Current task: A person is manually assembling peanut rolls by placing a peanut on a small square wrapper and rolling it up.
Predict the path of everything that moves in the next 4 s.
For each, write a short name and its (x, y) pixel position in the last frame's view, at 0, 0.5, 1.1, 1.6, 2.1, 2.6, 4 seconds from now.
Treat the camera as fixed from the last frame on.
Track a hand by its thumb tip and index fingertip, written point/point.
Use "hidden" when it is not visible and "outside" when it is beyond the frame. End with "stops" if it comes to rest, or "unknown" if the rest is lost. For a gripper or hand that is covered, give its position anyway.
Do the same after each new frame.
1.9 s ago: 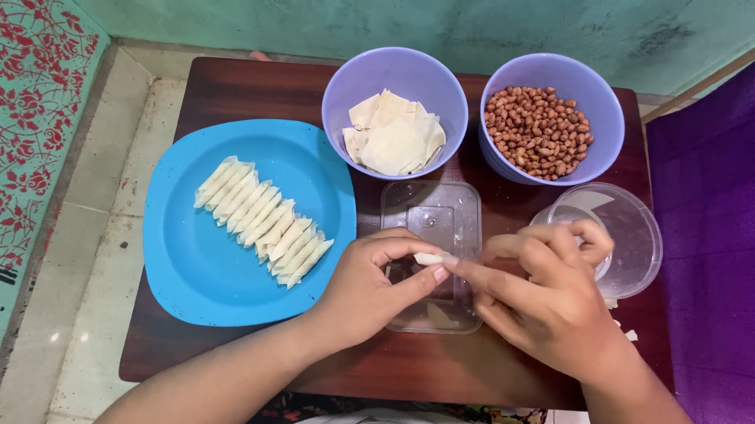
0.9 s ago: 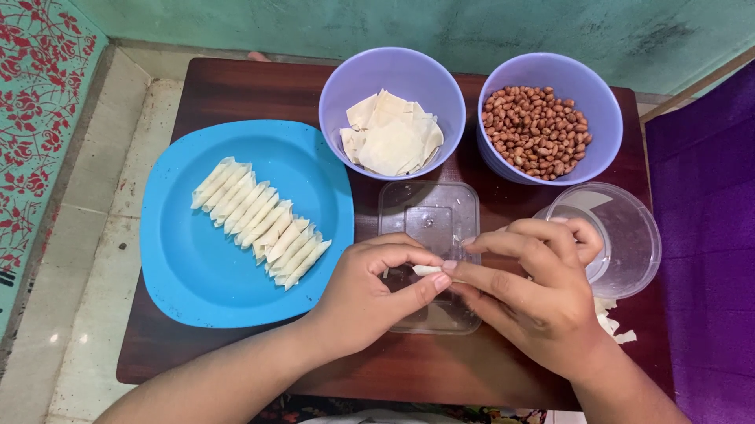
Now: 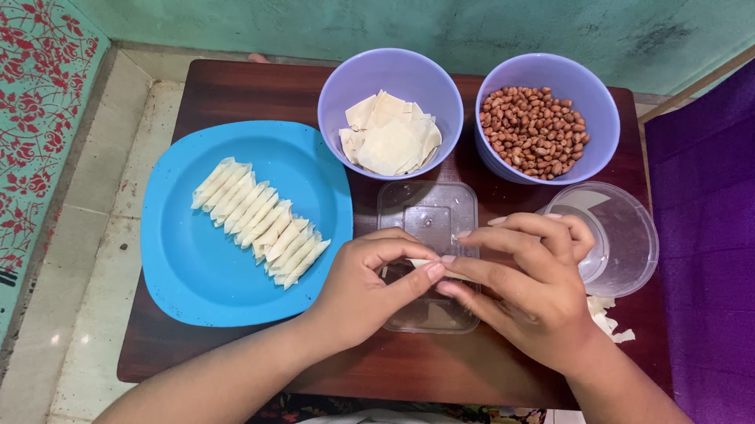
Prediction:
rolled peanut wrapper: (441, 269) (443, 267) (259, 232) (206, 188) (284, 275) (289, 274) (291, 273)
left hand: (434, 275)/(439, 269) (435, 280)/(437, 262) (260, 235)/(263, 228) (192, 199)/(200, 202) (292, 290)/(283, 279) (298, 286)/(288, 274) (299, 289)/(287, 272)
right hand: (442, 285)/(449, 264) (449, 279)/(452, 259) (269, 241)/(275, 224) (213, 194)/(216, 189) (302, 279)/(297, 271) (310, 274)/(302, 266) (314, 277)/(300, 266)

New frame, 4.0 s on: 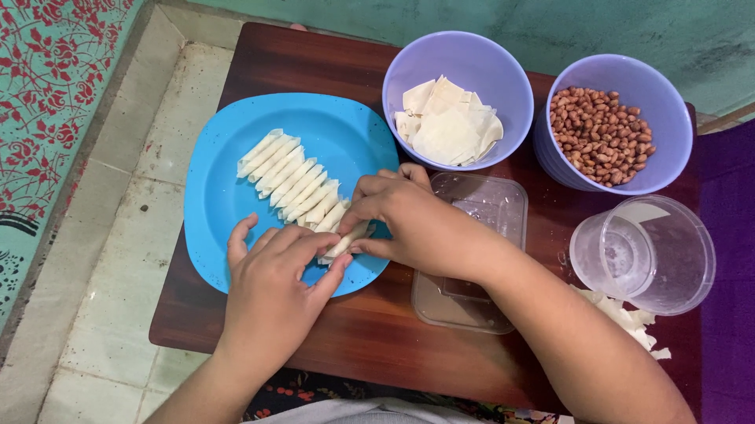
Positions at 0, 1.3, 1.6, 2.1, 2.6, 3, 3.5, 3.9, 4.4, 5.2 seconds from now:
small square wrapper: hidden hidden hidden (483, 175) (483, 234) (467, 258) stops
left hand: (344, 262)/(334, 244) (438, 123)/(425, 123) (416, 118)/(422, 125) (463, 183)/(451, 193) (457, 235)/(475, 213) (452, 254)/(449, 242) (458, 275)/(453, 260) (457, 270)/(452, 248) (453, 265)/(451, 244) (456, 274)/(448, 263)
right hand: (361, 251)/(348, 238) (457, 130)/(466, 132) (463, 153)/(467, 135) (497, 198)/(502, 184) (518, 245)/(516, 232) (504, 285)/(495, 268) (484, 287)/(481, 265) (477, 287)/(485, 244) (477, 288)/(485, 253) (495, 272)/(488, 250)

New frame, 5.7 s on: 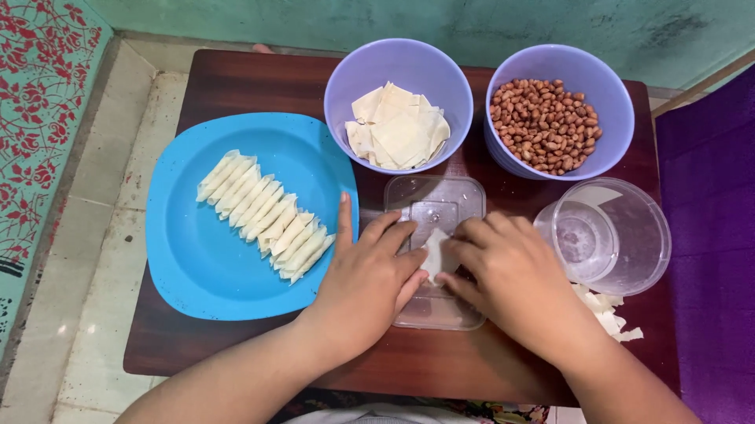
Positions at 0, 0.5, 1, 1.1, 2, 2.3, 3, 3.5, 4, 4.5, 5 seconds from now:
left hand: (421, 274)/(420, 254) (419, 276)/(418, 248) (420, 276)/(426, 250) (421, 276)/(426, 251) (430, 277)/(431, 255) (469, 268)/(463, 251) (550, 112)/(543, 112) (545, 112)/(539, 111) (541, 118)/(520, 119) (549, 111)/(539, 105) (531, 136)/(523, 130)
right hand: (447, 277)/(450, 245) (444, 281)/(449, 256) (440, 285)/(442, 268) (442, 282)/(441, 262) (466, 270)/(469, 257) (589, 211)/(583, 184) (584, 138)/(566, 126) (556, 138)/(558, 102) (560, 165)/(547, 128) (575, 144)/(568, 109) (574, 118)/(566, 108)

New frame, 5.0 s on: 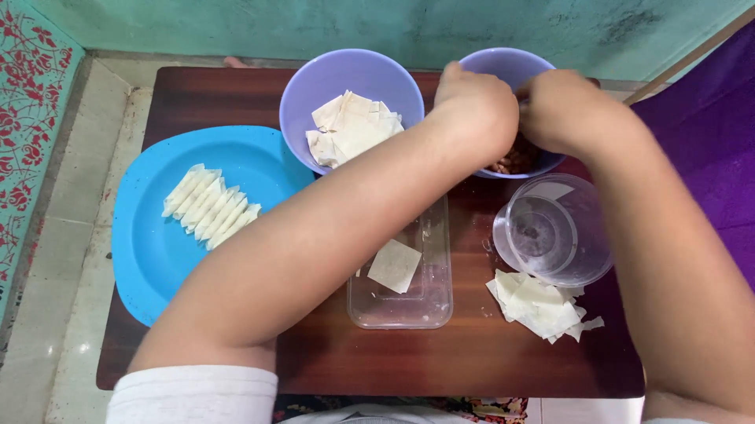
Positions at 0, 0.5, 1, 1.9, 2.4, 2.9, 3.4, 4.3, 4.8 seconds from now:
left hand: (485, 136)/(478, 130) (496, 109)/(493, 109) (465, 120)/(461, 137) (480, 122)/(475, 125) (395, 290)/(404, 270) (381, 283)/(385, 268) (381, 292)/(384, 272) (383, 293)/(388, 273) (389, 300)/(389, 269)
right hand: (521, 117)/(516, 108) (541, 106)/(505, 104) (521, 159)/(510, 152) (499, 143)/(493, 128) (421, 288)/(409, 272) (407, 290)/(403, 280) (400, 293)/(398, 281) (406, 303)/(411, 284) (407, 300)/(407, 284)

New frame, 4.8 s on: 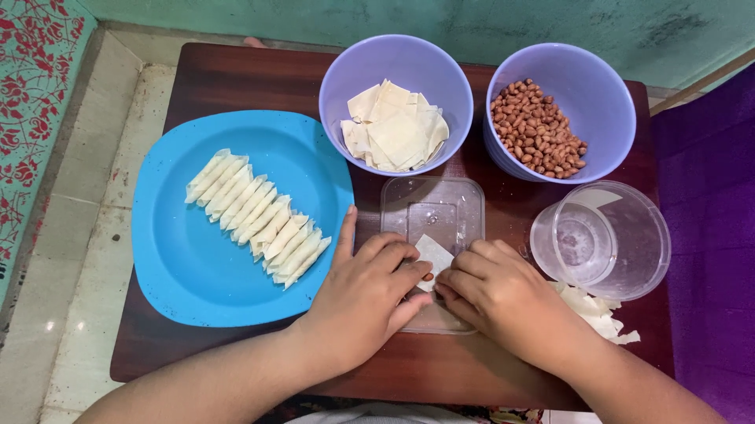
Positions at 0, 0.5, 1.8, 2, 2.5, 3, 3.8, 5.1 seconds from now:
left hand: (425, 298)/(426, 267) (415, 287)/(424, 271) (424, 287)/(417, 274) (424, 284)/(417, 275) (423, 287)/(418, 282) (425, 285)/(422, 277) stops
right hand: (444, 299)/(444, 283) (448, 292)/(449, 284) (439, 286)/(438, 278) (438, 284)/(441, 280) (439, 283)/(440, 278) (439, 285)/(440, 280) (446, 295)/(442, 273) (443, 292)/(442, 284)

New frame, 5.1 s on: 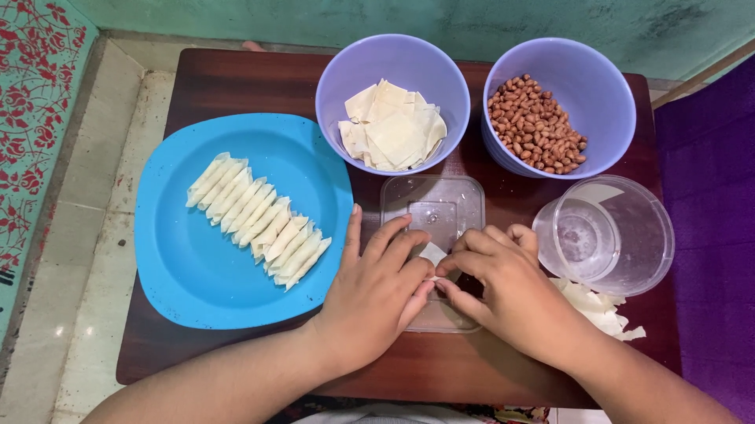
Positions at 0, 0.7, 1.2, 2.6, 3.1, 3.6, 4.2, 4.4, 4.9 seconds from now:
right hand: (443, 290)/(443, 282) (442, 292)/(447, 279) (444, 290)/(444, 274) (583, 237)/(579, 263) (509, 271)/(474, 245) (467, 284)/(434, 255) (465, 282)/(439, 254) (458, 283)/(432, 251) (461, 282)/(441, 254)

